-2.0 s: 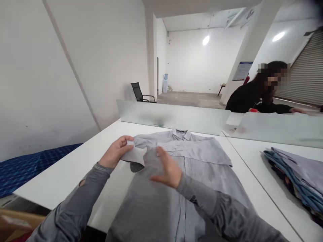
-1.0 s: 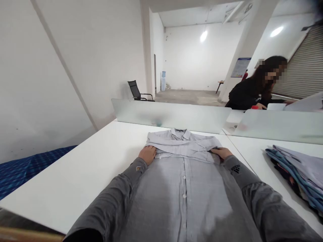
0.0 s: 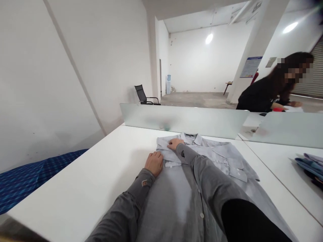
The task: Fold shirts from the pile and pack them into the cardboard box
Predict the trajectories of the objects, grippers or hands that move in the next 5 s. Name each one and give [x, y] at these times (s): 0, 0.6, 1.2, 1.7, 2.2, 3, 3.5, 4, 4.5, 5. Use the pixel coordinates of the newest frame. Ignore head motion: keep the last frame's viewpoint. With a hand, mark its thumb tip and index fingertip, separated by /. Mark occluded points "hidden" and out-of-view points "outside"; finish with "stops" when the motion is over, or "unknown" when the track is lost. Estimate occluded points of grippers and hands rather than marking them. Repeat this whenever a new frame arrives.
plain grey button-up shirt: [189, 185] [197, 187] [196, 199] [205, 218] [208, 225] outside [204, 179] [194, 171] [197, 199] [206, 207]
left hand: [162, 160]/[162, 160] [164, 160]/[164, 157] [162, 160]/[161, 152] outside outside outside [158, 147]/[161, 148] [152, 165]/[146, 162] [144, 182]/[144, 175] [199, 213]/[198, 193]
right hand: [167, 144]/[169, 145] [178, 145]/[178, 140] [214, 177]/[212, 165] outside outside unknown

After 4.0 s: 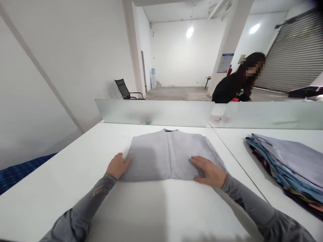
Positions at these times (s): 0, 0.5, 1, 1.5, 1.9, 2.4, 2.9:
plain grey button-up shirt: [170, 156] [170, 178] [176, 182] [141, 178] [137, 176] [141, 200] [138, 206]
left hand: [132, 156]/[126, 154] [124, 171]/[124, 166] [170, 188]/[171, 172] [168, 221]/[168, 202] [157, 234]/[154, 210] outside [104, 234]/[99, 228]
right hand: [197, 172]/[191, 158] [211, 214]/[197, 193] [214, 181]/[213, 180] [140, 159]/[140, 150] [133, 172]/[133, 160] [142, 203]/[140, 189] [159, 184]/[161, 172]

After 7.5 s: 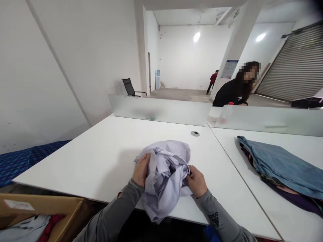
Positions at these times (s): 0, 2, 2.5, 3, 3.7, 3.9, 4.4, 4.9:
lavender striped shirt: [164, 175] [179, 151] [156, 159] [155, 159] [151, 164] [159, 165] [160, 172] [161, 173]

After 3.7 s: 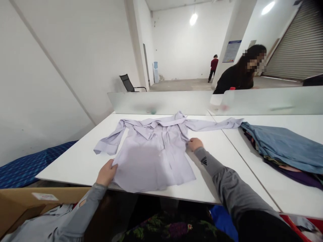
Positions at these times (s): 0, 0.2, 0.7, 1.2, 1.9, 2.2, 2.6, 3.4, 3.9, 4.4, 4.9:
lavender striped shirt: [156, 153] [163, 153] [164, 159] [166, 160] [167, 164] [170, 163] [173, 157] [173, 154] [174, 152] [169, 145] [172, 149]
left hand: [118, 163]/[117, 165] [122, 165]/[120, 168] [125, 174]/[129, 164] [153, 172]/[155, 161] [164, 179]/[165, 164] [168, 199]/[171, 178] [162, 135]/[159, 126] [161, 136]/[158, 129] [170, 136]/[169, 131] [165, 132]/[163, 126] [158, 131]/[154, 127]
right hand: [191, 141]/[190, 144] [208, 138]/[207, 139] [205, 179]/[202, 176] [198, 151]/[204, 153] [203, 173]/[201, 149] [220, 177]/[218, 166] [190, 132]/[189, 123] [208, 127]/[208, 127] [175, 121]/[176, 122] unknown

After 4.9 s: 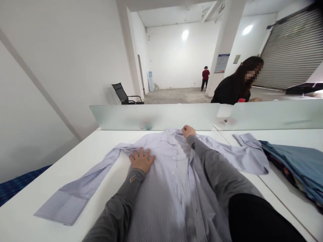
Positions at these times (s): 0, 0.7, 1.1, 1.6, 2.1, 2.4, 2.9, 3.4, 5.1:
lavender striped shirt: [174, 183] [172, 185] [176, 196] [181, 201] [183, 217] [178, 208] [179, 228] [175, 216] [189, 238]
left hand: [154, 156]/[149, 149] [153, 154]/[151, 149] [153, 155]/[152, 150] [219, 215]/[212, 213] outside outside outside outside outside
right hand: [183, 130]/[184, 131] [182, 133]/[182, 134] [186, 166]/[192, 168] [190, 160]/[193, 160] [198, 176]/[199, 174] outside outside outside outside

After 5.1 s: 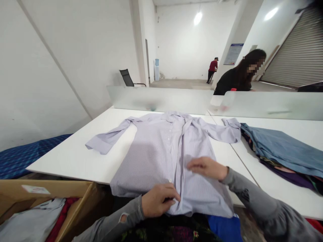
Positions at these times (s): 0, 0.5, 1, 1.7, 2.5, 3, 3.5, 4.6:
lavender striped shirt: [174, 158] [168, 154] [166, 153] [168, 155] [168, 155] [165, 152] [165, 155] [176, 161]
right hand: [190, 168]/[187, 169] [186, 115]/[188, 115] [174, 121]/[175, 120] [168, 150]/[172, 153] [157, 141]/[160, 136] [166, 117]/[167, 117] [175, 117]/[177, 116] [237, 208]/[237, 211]

